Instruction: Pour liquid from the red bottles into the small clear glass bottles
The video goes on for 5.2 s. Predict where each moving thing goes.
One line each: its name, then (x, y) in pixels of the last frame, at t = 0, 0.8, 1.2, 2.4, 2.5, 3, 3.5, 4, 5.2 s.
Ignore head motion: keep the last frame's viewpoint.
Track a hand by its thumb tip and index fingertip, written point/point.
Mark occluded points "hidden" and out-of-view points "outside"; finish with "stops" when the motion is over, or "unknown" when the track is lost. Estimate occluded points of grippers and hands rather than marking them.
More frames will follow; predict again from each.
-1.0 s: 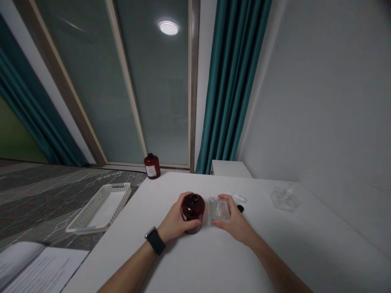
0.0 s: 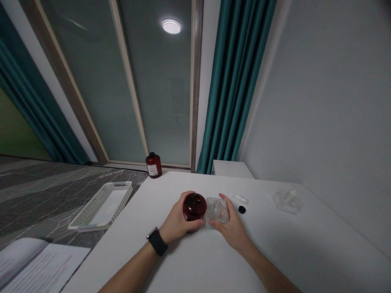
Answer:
small square clear glass bottle: (218, 212) (217, 214) (217, 215) (219, 215) (219, 215) (220, 212) (220, 208) (218, 204) (216, 202)
right hand: (210, 220)/(218, 196) (211, 224)/(225, 191) (211, 225)/(223, 190) (211, 225)/(222, 204) (212, 224)/(221, 204) (213, 221)/(221, 201) (213, 219)/(219, 197) (213, 215)/(217, 192) (212, 212)/(214, 190)

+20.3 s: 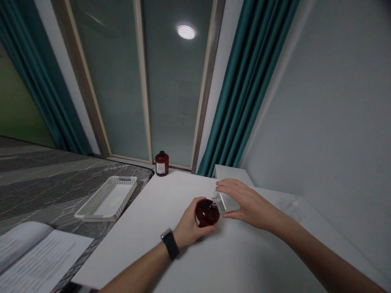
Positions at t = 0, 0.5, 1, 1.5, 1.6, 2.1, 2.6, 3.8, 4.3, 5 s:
red bottle with white label: (206, 215) (206, 215) (205, 216) (205, 216) (204, 215) (207, 219) (202, 212) (204, 213) (210, 217) (213, 223)
small square clear glass bottle: (228, 201) (228, 202) (235, 204) (227, 208) (225, 208) (234, 208) (234, 208) (227, 208) (229, 208) (229, 200)
left hand: (215, 228)/(207, 201) (215, 229)/(208, 201) (211, 225)/(206, 199) (211, 219)/(205, 196) (210, 218)/(205, 195) (210, 225)/(208, 196) (203, 209)/(201, 191) (211, 219)/(201, 193) (207, 210)/(209, 198) (202, 198)/(203, 194)
right hand: (223, 216)/(213, 190) (223, 216)/(214, 188) (233, 209)/(235, 185) (226, 211)/(230, 194) (226, 212)/(230, 195) (224, 199)/(221, 180) (205, 237)/(213, 208) (227, 214)/(231, 194) (227, 215)/(229, 196) (228, 207)/(231, 189)

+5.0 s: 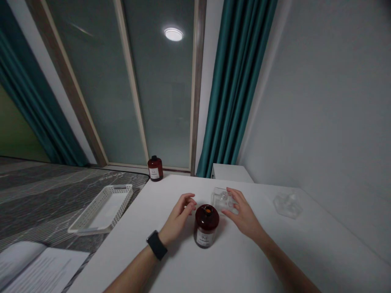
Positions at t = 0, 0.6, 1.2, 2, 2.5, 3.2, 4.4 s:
small square clear glass bottle: (223, 201) (207, 182) (206, 187) (208, 193) stops
left hand: (193, 202)/(195, 197) (201, 179)/(203, 172) (200, 187)/(197, 182) (200, 200)/(198, 187) stops
right hand: (223, 208)/(224, 189) (206, 190)/(209, 169) (214, 193)/(215, 185) (217, 203)/(216, 191) (216, 202)/(218, 189) stops

